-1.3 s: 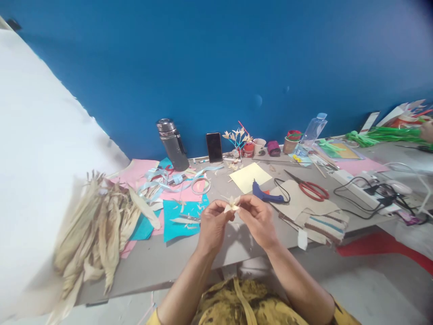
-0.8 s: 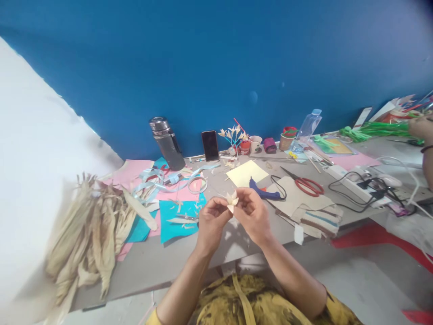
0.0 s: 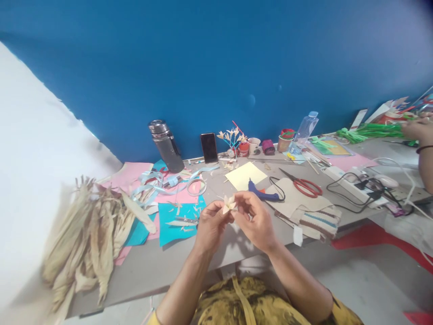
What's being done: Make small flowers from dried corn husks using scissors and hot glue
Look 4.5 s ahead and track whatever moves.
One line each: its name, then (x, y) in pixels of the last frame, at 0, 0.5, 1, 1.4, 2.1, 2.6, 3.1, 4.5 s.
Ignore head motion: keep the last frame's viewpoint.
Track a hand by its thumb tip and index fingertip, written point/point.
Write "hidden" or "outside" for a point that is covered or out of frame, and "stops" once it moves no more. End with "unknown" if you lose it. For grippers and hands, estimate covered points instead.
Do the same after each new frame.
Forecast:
small corn husk flower: (229, 205) (228, 207) (228, 197) (231, 198) (235, 198) (229, 181) (222, 176) (222, 184)
left hand: (230, 208)/(227, 209) (230, 209)/(228, 212) (228, 205)/(226, 205) (234, 207)/(229, 208) (220, 201)/(222, 208) (217, 195)/(214, 198) (217, 182)/(214, 180) (226, 190)/(224, 192)
right hand: (234, 211)/(233, 199) (236, 196)/(232, 208) (229, 207)/(232, 205) (231, 207)/(233, 207) (237, 204)/(237, 205) (231, 187)/(232, 188) (222, 180)/(222, 182) (229, 179)/(229, 188)

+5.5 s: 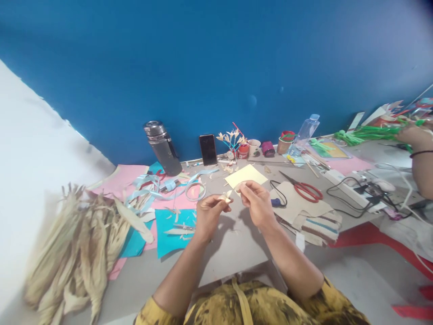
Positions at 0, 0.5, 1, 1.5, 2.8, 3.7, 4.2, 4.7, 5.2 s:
small corn husk flower: (227, 196) (233, 203) (235, 206) (236, 205) (239, 212) (226, 197) (220, 190) (224, 194) (227, 196)
left hand: (229, 200)/(229, 201) (230, 204)/(235, 203) (229, 204)/(235, 204) (230, 205)/(235, 206) (239, 214)/(238, 216) (228, 199)/(227, 202) (226, 196)/(226, 198) (227, 199)/(225, 203) (229, 199)/(228, 201)
right hand: (241, 185)/(240, 192) (240, 193)/(237, 198) (240, 195)/(238, 198) (238, 199)/(236, 206) (240, 206)/(240, 213) (237, 206)/(236, 208) (239, 195)/(243, 208) (232, 198)/(235, 203) (236, 197)/(233, 196)

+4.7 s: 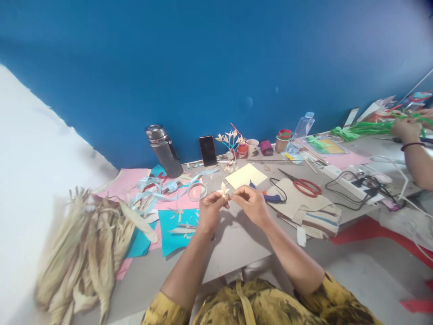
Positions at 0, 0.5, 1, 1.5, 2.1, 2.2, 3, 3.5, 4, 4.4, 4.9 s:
small corn husk flower: (225, 191) (228, 193) (220, 191) (224, 193) (232, 198) (231, 198) (234, 202) (226, 192) stops
left hand: (228, 196)/(226, 200) (230, 196)/(229, 198) (229, 196)/(226, 198) (229, 197)/(226, 199) (232, 201)/(229, 202) (231, 201)/(229, 201) (235, 203)/(234, 205) (228, 196)/(228, 197) (225, 194)/(226, 196) (227, 196)/(225, 197) (229, 196)/(225, 200)
right hand: (233, 195)/(236, 200) (236, 194)/(234, 193) (245, 185)/(244, 195) (238, 211)/(239, 214) (237, 201)/(240, 208) (237, 201)/(241, 209) (239, 199)/(242, 208) (256, 203)/(257, 211) (259, 213)/(260, 220) (251, 207)/(251, 213) (244, 207)/(243, 211)

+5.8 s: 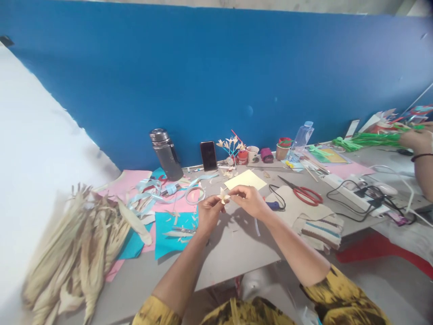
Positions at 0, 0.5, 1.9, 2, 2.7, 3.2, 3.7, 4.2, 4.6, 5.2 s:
small corn husk flower: (224, 196) (214, 190) (218, 194) (218, 195) (222, 194) (226, 196) (231, 186) (226, 192) (226, 191) (222, 190)
left hand: (227, 199)/(226, 206) (218, 191)/(220, 195) (224, 194)/(223, 197) (223, 194)/(223, 196) (227, 199)/(224, 202) (229, 203)/(227, 203) (216, 190)/(216, 196) (227, 198)/(225, 200) (227, 196)/(224, 202) (223, 197)/(221, 200)
right hand: (232, 196)/(228, 197) (230, 177)/(230, 183) (227, 190)/(225, 192) (227, 190)/(225, 192) (226, 197)/(222, 195) (224, 193)/(226, 196) (231, 189)/(232, 188) (227, 195)/(227, 192) (226, 194)/(226, 192) (223, 194)/(225, 192)

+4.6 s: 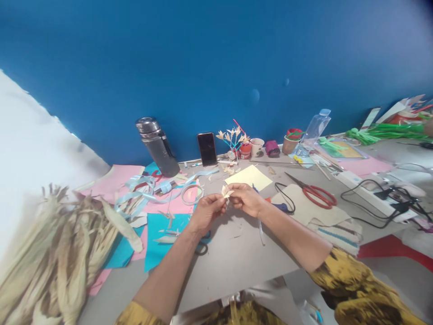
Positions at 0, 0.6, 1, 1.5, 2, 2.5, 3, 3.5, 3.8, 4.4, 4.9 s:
small corn husk flower: (227, 192) (222, 191) (220, 193) (217, 190) (222, 192) (222, 193) (223, 198) (223, 199) (218, 193) (216, 193) (214, 192)
left hand: (227, 200)/(225, 205) (224, 199)/(221, 202) (223, 198)/(220, 201) (217, 195)/(214, 199) (217, 195)/(217, 201) (216, 199)/(217, 200) (217, 199)/(218, 201) (221, 201)/(219, 201) (222, 198)/(217, 200) (221, 197)/(216, 199) (220, 196)/(214, 195)

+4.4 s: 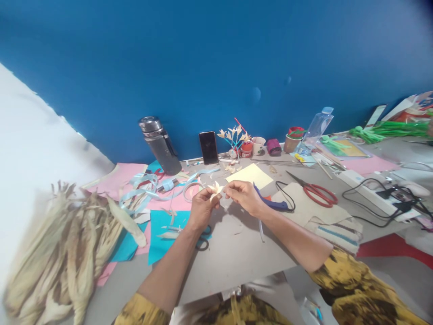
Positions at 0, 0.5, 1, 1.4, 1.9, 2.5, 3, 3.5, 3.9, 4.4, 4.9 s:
left hand: (221, 195)/(217, 196) (221, 194)/(215, 193) (220, 194)/(216, 196) (221, 196)/(216, 197) (221, 198)/(217, 201) (225, 196)/(223, 195) (226, 196)/(223, 199) (224, 196)/(223, 208) (225, 197)/(223, 208) (222, 196)/(220, 199) (221, 193)/(220, 198)
right hand: (225, 190)/(227, 195) (227, 190)/(223, 191) (224, 195)/(223, 194) (222, 197)/(222, 195) (221, 199)/(221, 197) (225, 194)/(227, 192) (224, 195)/(226, 193) (225, 197)/(224, 191) (226, 198)/(224, 191) (228, 187)/(229, 192) (226, 191)/(230, 197)

